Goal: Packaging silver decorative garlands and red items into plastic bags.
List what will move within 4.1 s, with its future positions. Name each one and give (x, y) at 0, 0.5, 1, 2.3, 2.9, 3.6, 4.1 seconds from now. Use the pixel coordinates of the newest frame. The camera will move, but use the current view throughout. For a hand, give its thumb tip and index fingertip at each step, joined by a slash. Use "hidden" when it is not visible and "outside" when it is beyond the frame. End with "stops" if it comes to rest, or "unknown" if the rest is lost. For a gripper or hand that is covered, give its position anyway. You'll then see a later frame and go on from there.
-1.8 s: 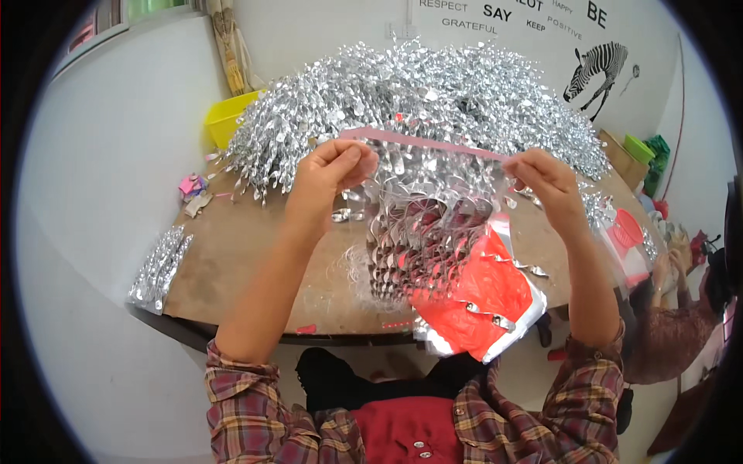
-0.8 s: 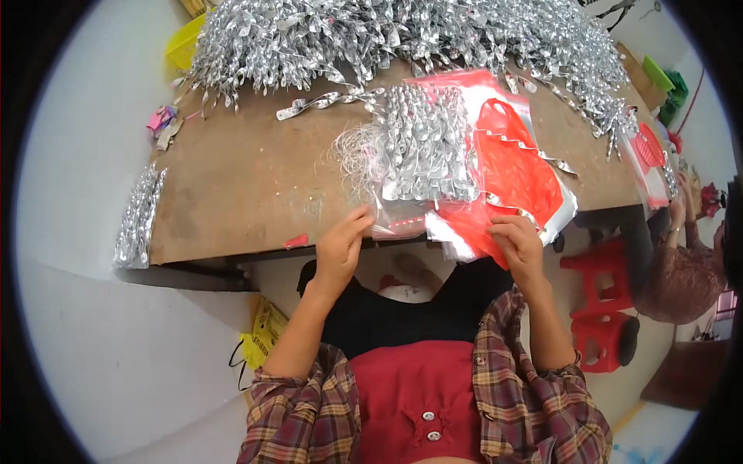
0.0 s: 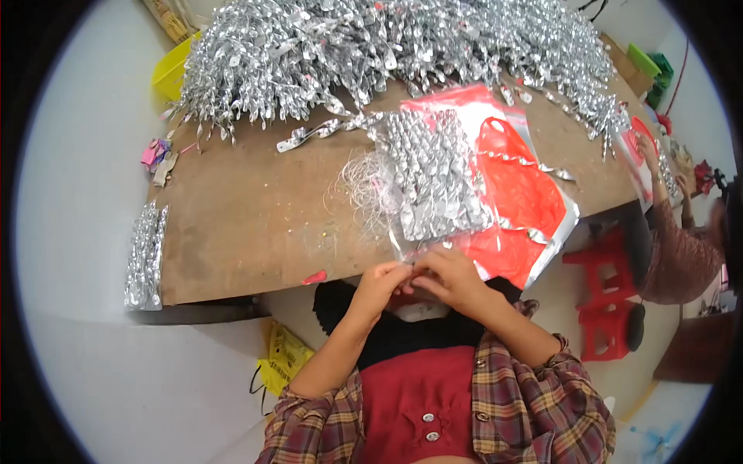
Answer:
clear bag filled with silver spirals: (432, 183) (441, 183) (447, 183) (428, 191) (434, 183) (446, 177) (448, 186)
left hand: (407, 266)/(416, 273) (409, 266)/(421, 278) (405, 262)/(418, 273) (418, 256)/(449, 237) (418, 260)/(442, 248) (425, 251)/(445, 231) (412, 302)/(408, 242)
right hand: (419, 280)/(421, 268) (430, 281)/(435, 277) (428, 280)/(433, 270) (546, 353)/(546, 349) (432, 206)/(425, 173) (507, 229)/(505, 192) (499, 282)/(493, 264)

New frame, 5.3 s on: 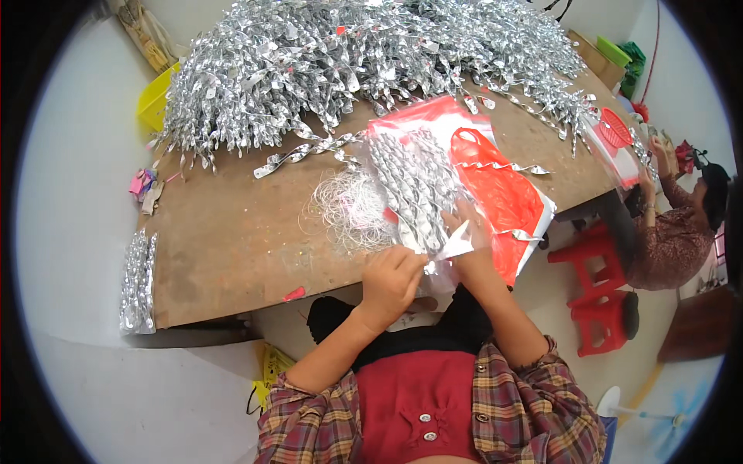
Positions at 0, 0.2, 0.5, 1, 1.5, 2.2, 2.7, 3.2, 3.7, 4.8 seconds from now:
left hand: (418, 263)/(420, 258) (422, 265)/(425, 259) (417, 266)/(419, 262) (418, 270)/(421, 264) (391, 272)/(409, 252) (403, 255)/(413, 245) (386, 242)/(384, 235) (384, 236)/(383, 211) (371, 244)/(365, 223) (400, 217)/(415, 216)
right hand: (446, 232)/(444, 212) (443, 237)/(438, 215) (450, 243)/(450, 216) (440, 252)/(437, 222) (515, 263)/(511, 248) (479, 256)/(472, 240) (470, 220)/(467, 214) (471, 209)/(470, 180) (433, 256)/(422, 239) (441, 234)/(428, 209)

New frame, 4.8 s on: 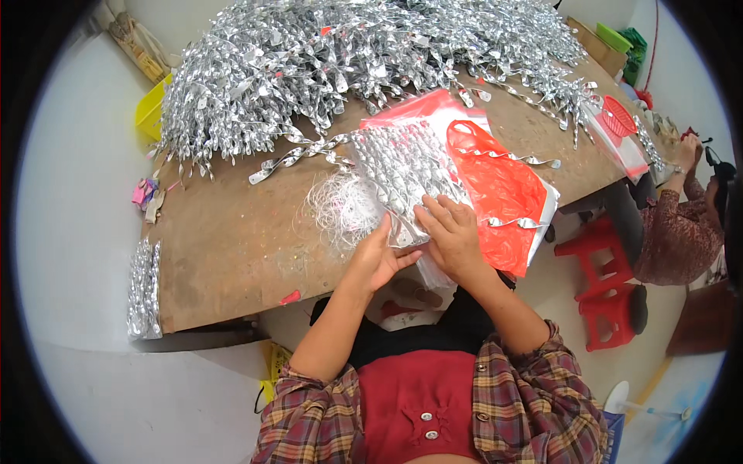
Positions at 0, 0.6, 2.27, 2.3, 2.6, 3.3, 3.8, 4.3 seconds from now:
clear bag filled with silver spirals: (409, 182) (408, 159) (398, 177) (386, 184) (280, 195) (175, 285) (170, 285) (161, 288)
left hand: (390, 218)/(406, 216) (405, 232)/(413, 205) (447, 288)/(439, 244) (442, 282)/(434, 243) (279, 281)/(277, 259) (170, 319)/(151, 323) (205, 311)/(195, 302) (191, 312)/(183, 304)
right hand: (433, 234)/(418, 209) (457, 244)/(472, 189) (467, 254)/(464, 224) (458, 256)/(455, 226) (415, 307)/(399, 298) (427, 291)/(419, 284) (416, 301)/(409, 297) (416, 308)/(409, 304)

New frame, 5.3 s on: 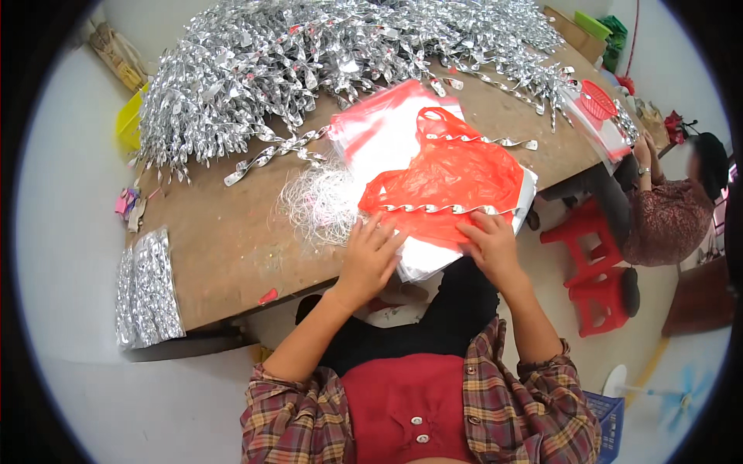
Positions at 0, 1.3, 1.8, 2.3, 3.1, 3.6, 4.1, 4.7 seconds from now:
red plastic carrier bag: (447, 186) (437, 200) (434, 195) stops
silver spiral strip: (284, 148) (284, 148) (288, 142) (242, 117) (351, 239) (358, 261) (217, 252) (200, 288)
silver spiral strip: (284, 142) (284, 142) (295, 142) (236, 124) (328, 241) (341, 279) (205, 264) (191, 302)
silver spiral strip: (483, 140) (483, 140) (483, 140) (496, 152) (473, 173) stops
left hand: (397, 255)/(406, 231) (298, 214)/(293, 193) (281, 130)/(285, 135) (249, 119)/(247, 109) (336, 268)/(343, 257) (355, 300)/(362, 290) (216, 251)/(218, 226) (210, 296)/(206, 274)
right hand: (470, 243)/(465, 226) (429, 231)/(426, 203) (436, 212)/(434, 181) (500, 161)/(493, 155) (437, 216)/(428, 195) (373, 228)/(361, 224) (333, 356)/(309, 342) (349, 318)/(348, 311)

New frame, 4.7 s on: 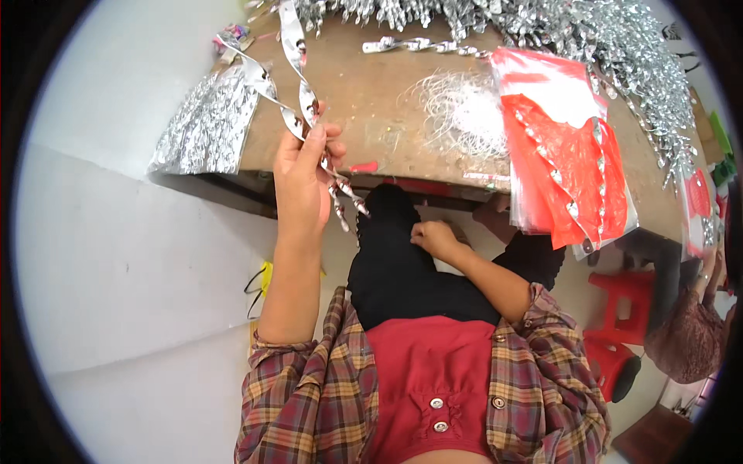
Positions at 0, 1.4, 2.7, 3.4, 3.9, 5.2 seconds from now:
silver spiral strip: (311, 114) (423, 66) (518, 126) (524, 128) (512, 151) (506, 163)
silver spiral strip: (293, 122) (357, 105) (372, 101) stops
thin white string: hidden (514, 147) (522, 173) (576, 149) (521, 150) (516, 165)
left hand: (315, 129)/(318, 109) (394, 96)/(399, 82) (504, 174)/(506, 175) (484, 179)/(488, 153) (508, 187)/(509, 158) (487, 198)/(499, 160)
right hand: (411, 241)/(413, 234) (531, 153)/(517, 152) (552, 157)/(548, 138) (588, 147)/(583, 137) (533, 157)/(531, 151) (525, 159)/(526, 161)

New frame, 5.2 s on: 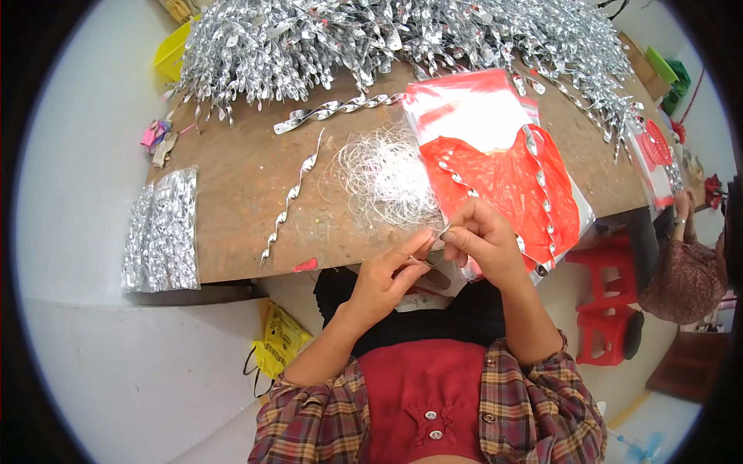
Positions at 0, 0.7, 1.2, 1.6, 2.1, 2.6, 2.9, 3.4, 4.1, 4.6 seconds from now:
silver spiral strip: (424, 255) (417, 258) (433, 254) (431, 251) (403, 258) (408, 268) hidden hidden hidden hidden
left hand: (423, 270)/(426, 230) (423, 243)/(426, 244) (439, 264)/(434, 237) (428, 255)/(440, 234) (398, 265)/(409, 251) (403, 271)/(415, 253) (421, 255)/(431, 246) (423, 258)/(427, 254) (427, 255)/(434, 249) (418, 248)/(426, 240)
right hand: (450, 228)/(452, 227) (445, 248)/(443, 242) (453, 237)/(441, 237) (461, 231)/(451, 234) (479, 217)/(468, 218) (472, 218)/(463, 220) (449, 236)/(442, 237) (457, 229)/(452, 212) (441, 244)/(438, 236) (441, 244)/(434, 241)

